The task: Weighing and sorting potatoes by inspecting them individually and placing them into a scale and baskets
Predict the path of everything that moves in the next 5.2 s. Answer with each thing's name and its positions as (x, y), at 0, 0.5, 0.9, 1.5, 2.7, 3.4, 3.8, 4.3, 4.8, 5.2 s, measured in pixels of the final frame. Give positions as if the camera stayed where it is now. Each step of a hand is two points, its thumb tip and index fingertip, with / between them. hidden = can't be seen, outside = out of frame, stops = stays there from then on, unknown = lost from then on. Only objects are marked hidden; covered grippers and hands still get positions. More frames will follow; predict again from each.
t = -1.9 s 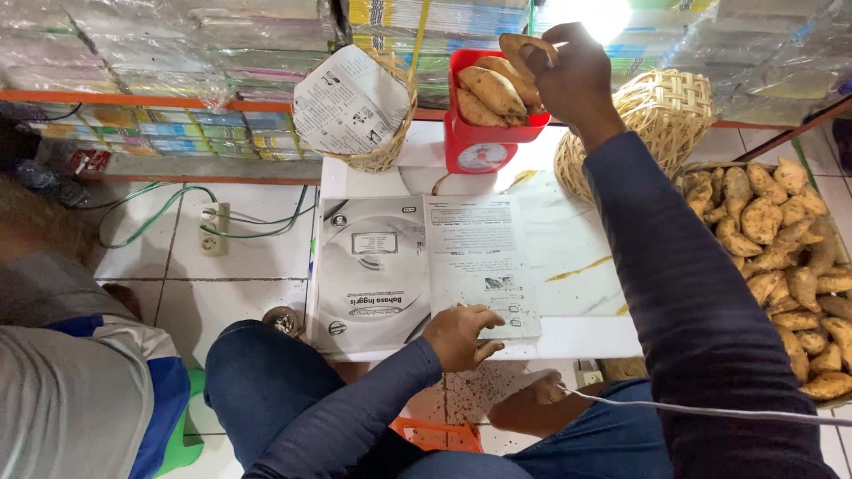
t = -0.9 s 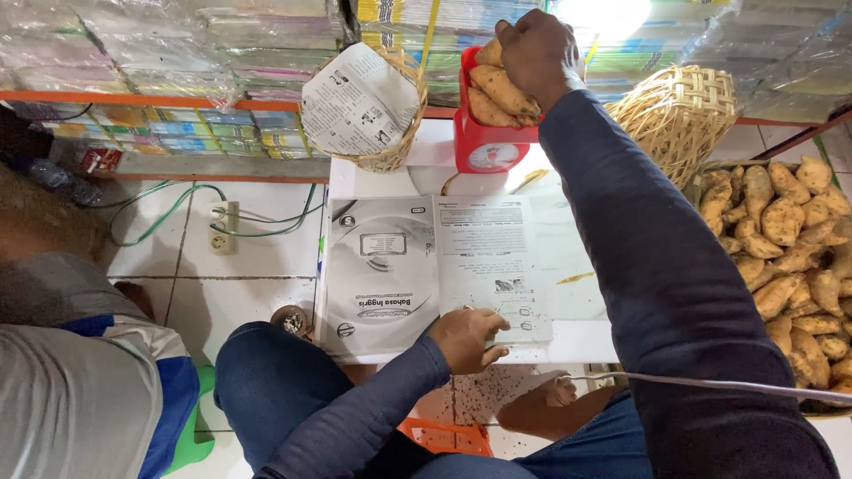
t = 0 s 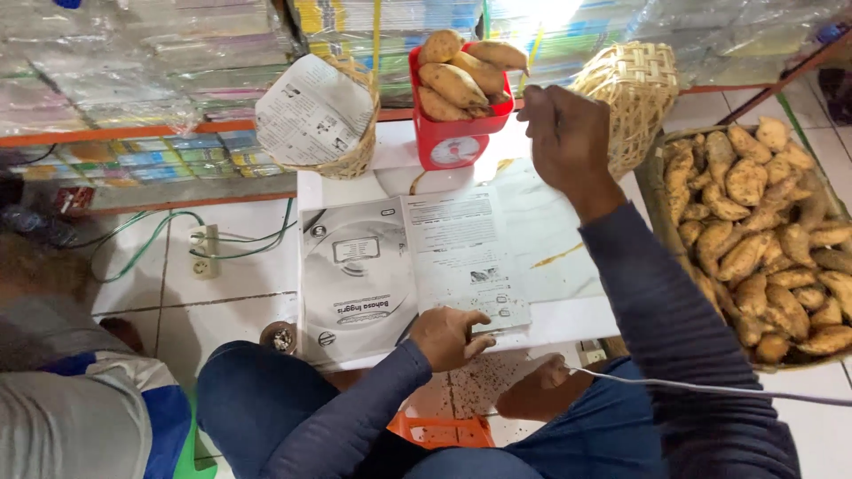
long tapered tan sweet potato: (743, 255) (743, 255) (743, 255) (743, 255) (775, 260) (819, 251) (803, 245) (767, 256) (737, 283) (617, 277)
left hand: (492, 341)/(487, 321) (492, 334)/(490, 324) (491, 331)/(484, 324) (487, 331)/(482, 322) (492, 327)/(487, 322) (494, 330)/(489, 322) (495, 332)/(489, 324) (497, 333)/(486, 326) (554, 346)/(548, 346) (580, 338)/(576, 276)
right hand: (534, 90)/(520, 121) (770, 292)/(758, 308) (850, 329)/(847, 317) (766, 283)/(765, 291) (799, 271)/(789, 267) (843, 258)/(831, 248) (780, 248)/(816, 233) (790, 260)/(788, 234) (782, 276)/(742, 242) (621, 277)/(619, 250)

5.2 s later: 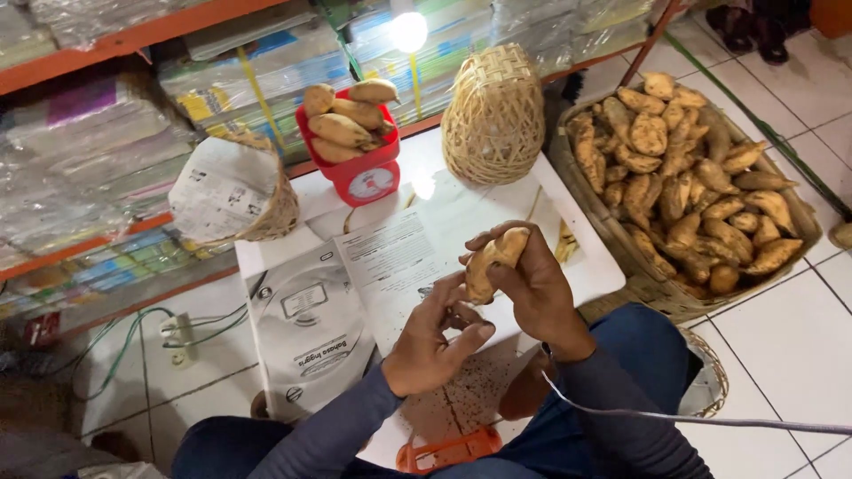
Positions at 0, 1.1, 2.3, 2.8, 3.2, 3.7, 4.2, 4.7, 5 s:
long tapered tan sweet potato: (493, 263) (454, 295) (384, 280) (395, 287) (395, 285) (403, 291) (412, 290) (427, 282) (427, 283)
left hand: (487, 327)/(472, 271) (437, 304)/(465, 286) (387, 284)/(406, 271) (387, 290)/(407, 270) (383, 279)/(407, 265) (388, 279)/(418, 276) (393, 284)/(424, 268) (425, 310)/(434, 267) (426, 307)/(436, 265)
right hand: (494, 263)/(490, 239) (474, 245)/(436, 269) unknown

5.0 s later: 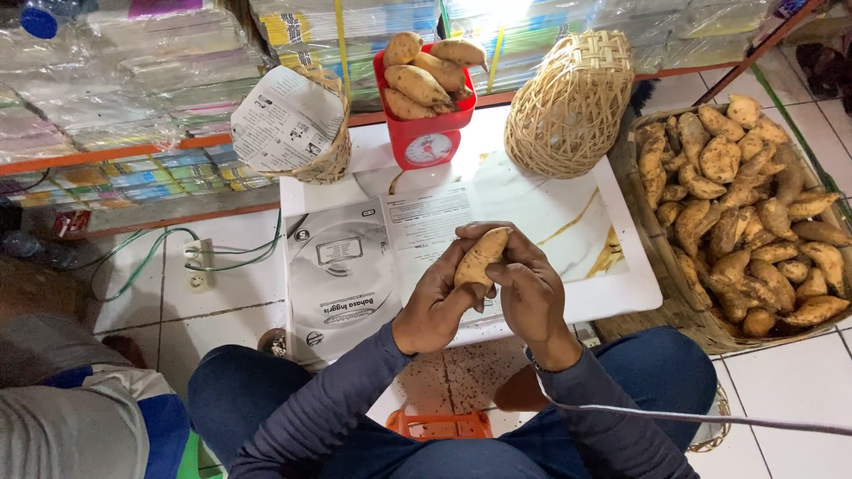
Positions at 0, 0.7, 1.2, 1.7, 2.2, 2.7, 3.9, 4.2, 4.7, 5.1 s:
long tapered tan sweet potato: (481, 259) (484, 260) (484, 263) (488, 271) (485, 275) (487, 266) (492, 269) (496, 272) (489, 276) (489, 273)
left hand: (480, 283)/(498, 243) (483, 287)/(499, 245) (493, 295)/(498, 254) (495, 300)/(491, 250) (471, 275)/(490, 246) (491, 294)/(493, 256) (483, 276)/(507, 252) (489, 279)/(511, 251) (479, 272)/(506, 247) (483, 279)/(507, 261)
right hand: (494, 270)/(470, 229) (499, 257)/(477, 226) (500, 257)/(478, 230) (530, 242)/(482, 229) (537, 238)/(491, 240) (525, 248)/(490, 237) (513, 268)/(485, 235) (511, 267)/(487, 237) (510, 261)/(484, 236) (500, 260)/(481, 237)

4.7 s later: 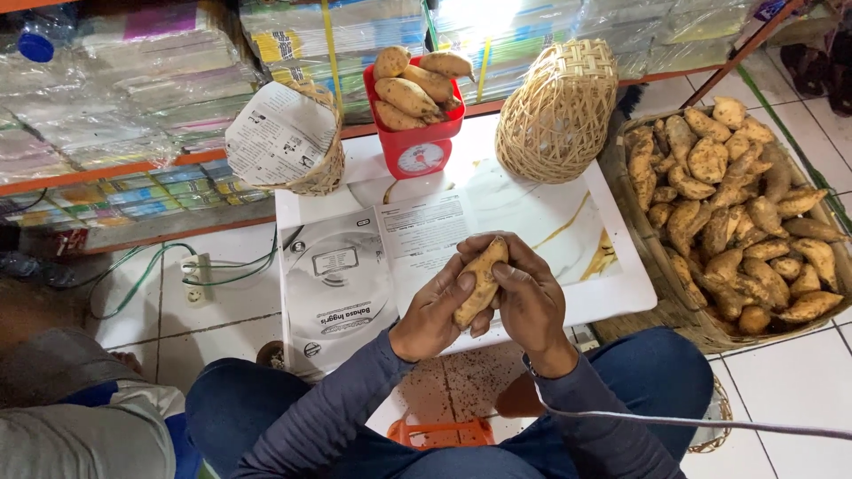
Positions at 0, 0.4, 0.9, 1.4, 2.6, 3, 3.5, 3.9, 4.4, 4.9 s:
left hand: (471, 277)/(497, 251) (476, 284)/(499, 265) (471, 285)/(492, 260) (462, 260)/(501, 269) (465, 278)/(501, 278) (461, 264)/(500, 278) (463, 267)/(499, 287) (464, 259)/(503, 275) (461, 264)/(498, 286) (472, 264)/(502, 286)
right hand: (501, 265)/(475, 241) (491, 265)/(472, 242) (475, 274)/(469, 234) (503, 253)/(464, 241) (496, 245)/(461, 255) (507, 246)/(477, 247) (501, 253)/(468, 241) (499, 256)/(473, 236) (502, 257)/(472, 231) (505, 268)/(475, 241)

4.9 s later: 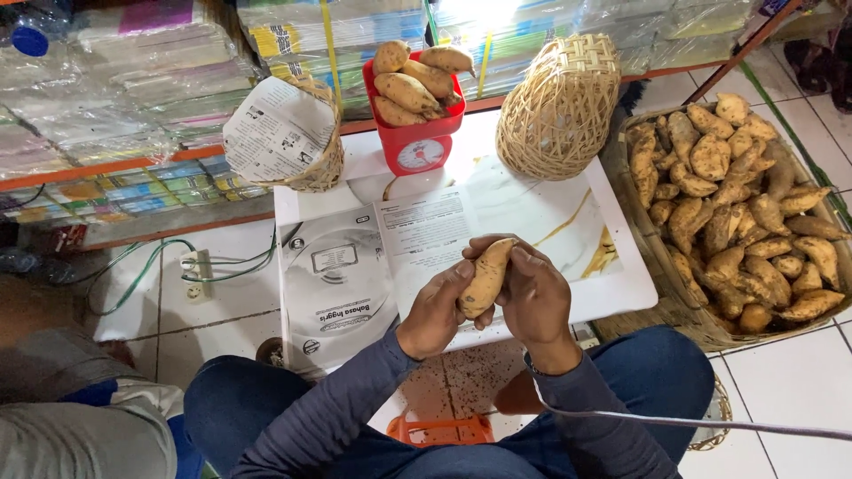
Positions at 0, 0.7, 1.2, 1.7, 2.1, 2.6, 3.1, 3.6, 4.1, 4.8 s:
left hand: (471, 261)/(502, 283) (461, 262)/(495, 278) (454, 255)/(497, 255) (463, 274)/(483, 252) (463, 273)/(483, 258) (461, 263)/(494, 258) (500, 308)/(498, 253) (496, 300)/(500, 251) (484, 297)/(491, 248) (451, 259)/(490, 293)
right hand: (504, 265)/(474, 238) (477, 277)/(461, 233) (502, 249)/(466, 226) (490, 252)/(475, 221) (478, 299)/(491, 270) (480, 282)/(493, 237) (482, 285)/(457, 257) (514, 247)/(471, 247) (481, 277)/(466, 244) (473, 260)/(465, 249)

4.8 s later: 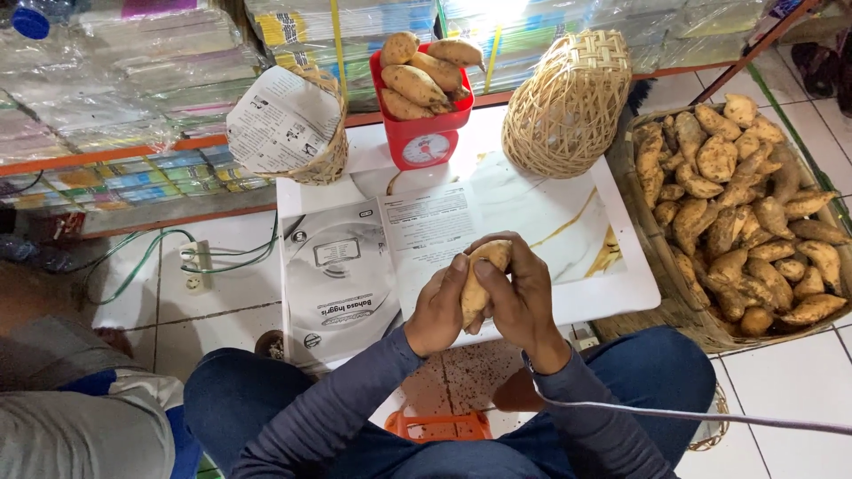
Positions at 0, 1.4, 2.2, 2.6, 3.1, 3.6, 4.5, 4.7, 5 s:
long tapered tan sweet potato: (482, 277) (487, 283) (493, 256) (509, 217) (451, 56) (436, 29) (428, 40) stops
left hand: (459, 257)/(496, 292) (472, 257)/(509, 273) (454, 251)/(479, 286) (489, 283)/(497, 298) (466, 324)/(455, 326) (465, 319)/(456, 319) stops
right hand: (482, 259)/(474, 247) (504, 247)/(482, 250) (494, 252)/(488, 226) (541, 208)/(529, 178) (447, 76)/(469, 35) (433, 38)/(457, 10) (424, 44)/(446, 20) (424, 36)/(448, 16) (431, 18)/(455, 10)

